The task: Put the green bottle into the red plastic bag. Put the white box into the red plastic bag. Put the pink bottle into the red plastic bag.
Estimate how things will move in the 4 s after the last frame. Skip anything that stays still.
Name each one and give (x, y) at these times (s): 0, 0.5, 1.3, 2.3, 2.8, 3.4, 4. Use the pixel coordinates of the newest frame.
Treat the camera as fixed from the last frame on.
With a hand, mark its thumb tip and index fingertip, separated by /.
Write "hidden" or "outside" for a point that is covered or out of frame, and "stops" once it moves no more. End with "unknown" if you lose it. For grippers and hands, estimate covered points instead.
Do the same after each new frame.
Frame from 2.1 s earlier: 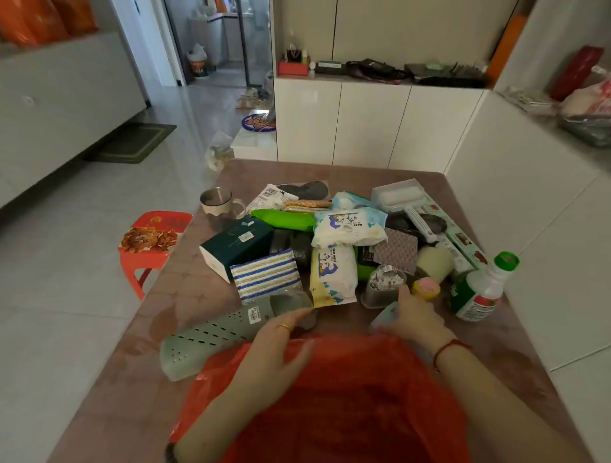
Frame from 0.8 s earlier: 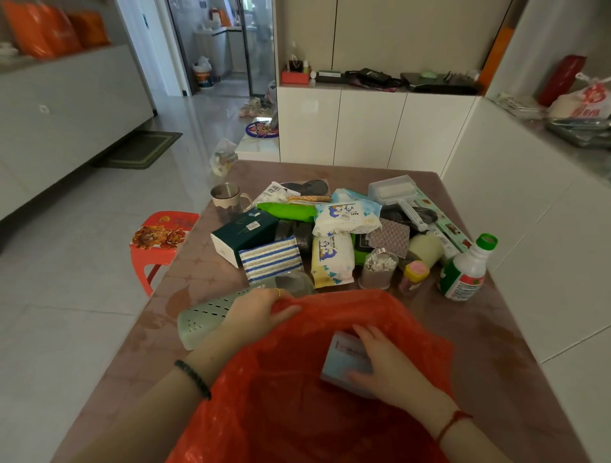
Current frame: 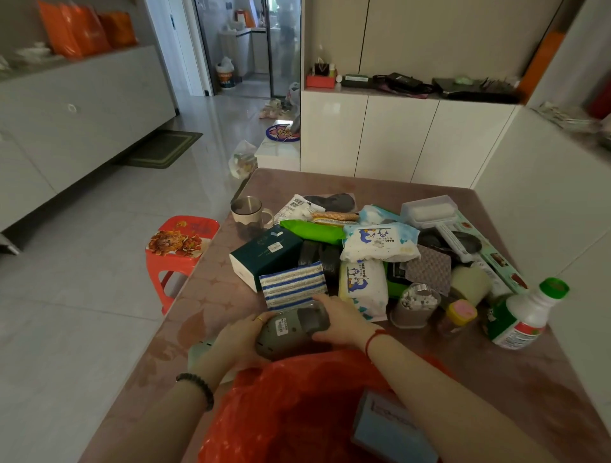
red plastic bag: (320, 410) (320, 410) (336, 426) (342, 403) stops
green perforated holder with clear lid: (267, 339) (316, 311) outside (353, 462) stops
cotton swab box: (415, 305) (415, 305) (415, 305) (416, 305) (409, 307) (408, 303) (410, 317)
left hand: (277, 361)/(278, 312) (334, 362)/(300, 273) (253, 371)/(245, 392) (394, 349)/(387, 299) (412, 308)/(404, 285) (421, 309)/(411, 282) (411, 316)/(405, 300)
right hand: (311, 338)/(310, 298) (296, 338)/(338, 272) outside/(312, 414) (420, 314)/(423, 281) (405, 316)/(416, 287) (412, 304)/(423, 272) (397, 325)/(416, 298)

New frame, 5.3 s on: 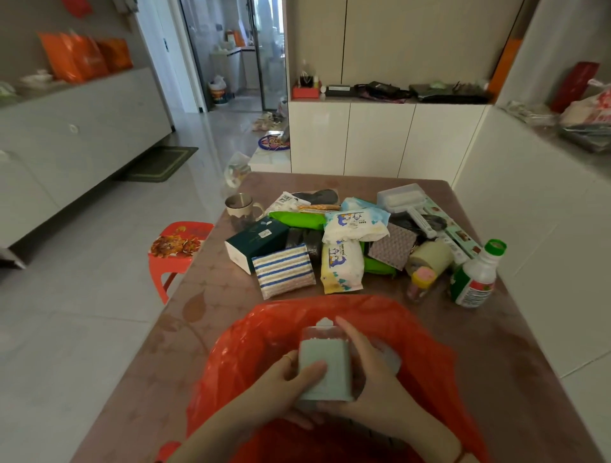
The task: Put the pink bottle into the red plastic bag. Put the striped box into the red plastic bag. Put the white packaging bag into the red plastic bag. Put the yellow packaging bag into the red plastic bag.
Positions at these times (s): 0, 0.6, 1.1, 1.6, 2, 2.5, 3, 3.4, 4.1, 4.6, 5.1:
red plastic bag: (329, 382) (329, 382) (320, 380) (315, 376) (324, 381) (319, 394) (321, 387) (326, 384) (309, 390) (333, 392) (335, 389)
cotton swab box: (325, 365) (317, 342) (305, 342) (312, 332) (320, 325) stops
small pink bottle with yellow cap: (420, 284) (420, 284) (420, 284) (420, 284) (418, 283) (367, 291) (335, 361) (340, 359) (356, 356) stops
blue striped sponge: (284, 271) (284, 271) (284, 271) (284, 271) (284, 271) (284, 271) (284, 271) (284, 271) (283, 275) (310, 236) (292, 358)
left hand: (330, 357)/(323, 354) (287, 311)/(276, 265) (278, 273)/(280, 276) (291, 278)/(295, 278) (318, 284)/(312, 266) (301, 295)/(290, 276) (275, 304)/(270, 294) (280, 296)/(279, 295) (285, 283)/(284, 284) (272, 299)/(268, 284) (254, 313)/(248, 307)
right hand: (312, 409)/(332, 317) (314, 350)/(303, 298) (306, 349)/(293, 309) (319, 328)/(309, 318) (408, 287)/(410, 267) (370, 301)/(375, 276) (329, 363)/(338, 346) (334, 351)/(330, 341) (283, 271)/(276, 243) (314, 252)/(315, 218) (311, 396)/(293, 364)

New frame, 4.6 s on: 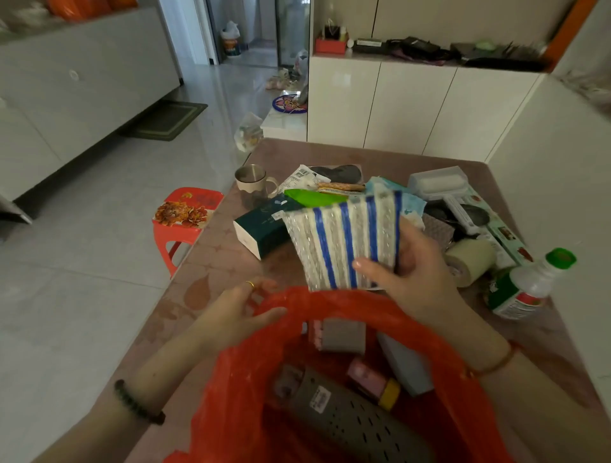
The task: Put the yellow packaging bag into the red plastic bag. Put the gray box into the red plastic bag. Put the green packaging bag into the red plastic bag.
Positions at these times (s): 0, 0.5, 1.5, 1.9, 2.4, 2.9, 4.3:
red plastic bag: (339, 382) (347, 401) (333, 333) (341, 357) (340, 390) (351, 391) (335, 332)
blue striped sponge: (346, 242) (306, 371) (322, 360) (322, 360) hidden hidden hidden
white and blue wipes pack: (411, 208) (411, 208) (376, 211) (401, 198) (305, 343) (317, 341) (317, 341)
left hand: (287, 306)/(283, 287) (266, 319)/(258, 308) (271, 287)/(276, 290) (275, 289)/(276, 295) (275, 288)/(279, 298) (247, 334)/(252, 337) (325, 277)/(311, 279)
right hand: (349, 264)/(357, 222) (328, 423)/(307, 380) (370, 230)/(369, 190) (383, 199)/(407, 162) (307, 373)/(316, 308) (463, 370)/(451, 353) (342, 257)/(375, 222)

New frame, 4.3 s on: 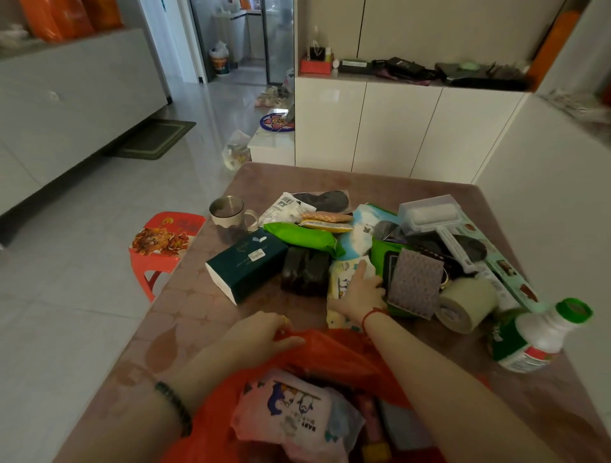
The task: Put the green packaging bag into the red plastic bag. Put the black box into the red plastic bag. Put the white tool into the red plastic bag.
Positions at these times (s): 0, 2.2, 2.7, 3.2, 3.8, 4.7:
red plastic bag: (320, 401) hidden outside outside (329, 439) outside
yellow and white wipes pack: (349, 291) hidden outside stops
gray patterned sponge: (415, 284) (408, 280) (430, 380) outside outside outside
green wipes pack with black lid: (386, 263) (386, 263) (386, 263) (386, 263) (395, 282) (430, 258)
right hand: (328, 303)/(364, 260) (384, 285)/(438, 254) (410, 369)/(419, 327) outside/(378, 421) (385, 275)/(409, 264) (434, 276)/(429, 254)

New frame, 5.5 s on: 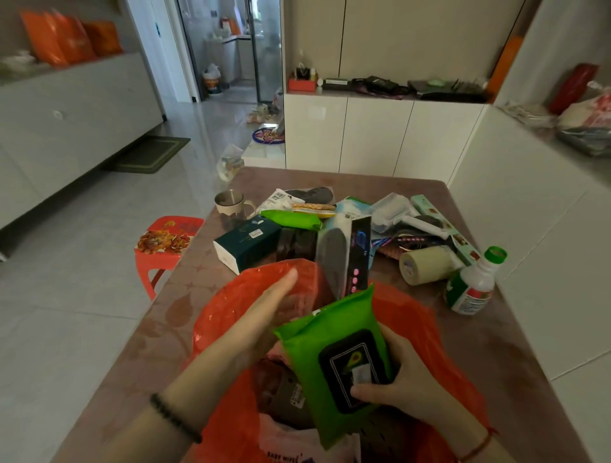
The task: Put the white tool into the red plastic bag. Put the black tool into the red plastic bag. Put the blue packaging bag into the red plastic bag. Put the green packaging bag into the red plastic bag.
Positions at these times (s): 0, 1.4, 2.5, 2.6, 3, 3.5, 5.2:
red plastic bag: (329, 368) (329, 368) (345, 361) (347, 357) (345, 348) (332, 352) (332, 352)
green wipes pack with black lid: (339, 363) hidden (357, 386) stops
packaged black eye mask: (344, 256) (320, 377) (308, 323) (303, 337) (284, 325) hidden (264, 299)
white lint roller with clear cover: (394, 214) (394, 214) (394, 214) (394, 214) (394, 214) (392, 211) (337, 276)
packaged black eye mask: (412, 235) (412, 235) (412, 235) (412, 235) (412, 235) (412, 235) (484, 178)
left hand: (303, 272)/(313, 270) (303, 371)/(311, 366) (377, 359)/(374, 301) (355, 356)/(356, 310) (355, 312)/(360, 299) (360, 217)/(355, 213) (348, 310)/(352, 310)
right hand: (345, 389)/(338, 331) (365, 394)/(355, 357) (436, 273)/(411, 250) (439, 272)/(414, 250) (420, 286)/(408, 263) (403, 228)/(413, 217) (470, 165)/(452, 175)

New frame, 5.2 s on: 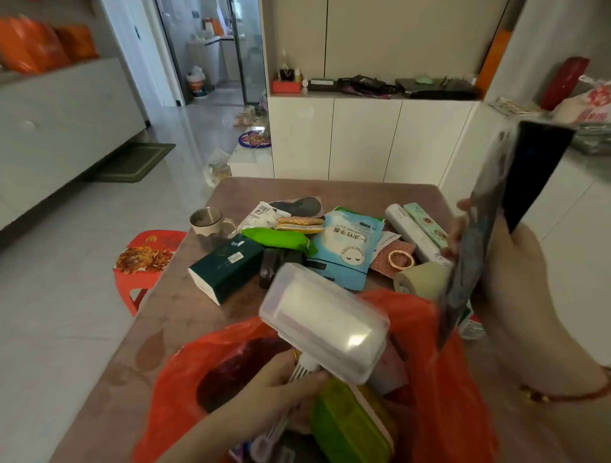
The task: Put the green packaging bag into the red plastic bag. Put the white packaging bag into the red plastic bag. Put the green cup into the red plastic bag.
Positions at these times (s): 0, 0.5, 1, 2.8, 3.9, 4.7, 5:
white lint roller with clear cover: (321, 329) (301, 416) (296, 374) (296, 374) hidden hidden hidden
packaged black eye mask: (496, 215) (314, 379) (267, 429) (253, 368) hidden hidden hidden
blue disposable gloves pack: (346, 248) (346, 248) (346, 248) (346, 248) (335, 218) (269, 221) (275, 222)
flat white packet: (386, 242) (386, 242) (386, 242) (386, 242) hidden (363, 266) (372, 251)
left hand: (334, 375)/(341, 368) (315, 444)/(299, 424) (192, 400)/(168, 352) (178, 320)/(197, 290) (323, 211)/(324, 215) (262, 214)/(261, 212) (267, 214)/(266, 213)
right hand: (476, 194)/(456, 209) (332, 377)/(325, 360) (302, 461)/(270, 407) (322, 268)/(320, 271) (361, 219)/(356, 219) (358, 239)/(370, 232) (373, 213)/(373, 219)

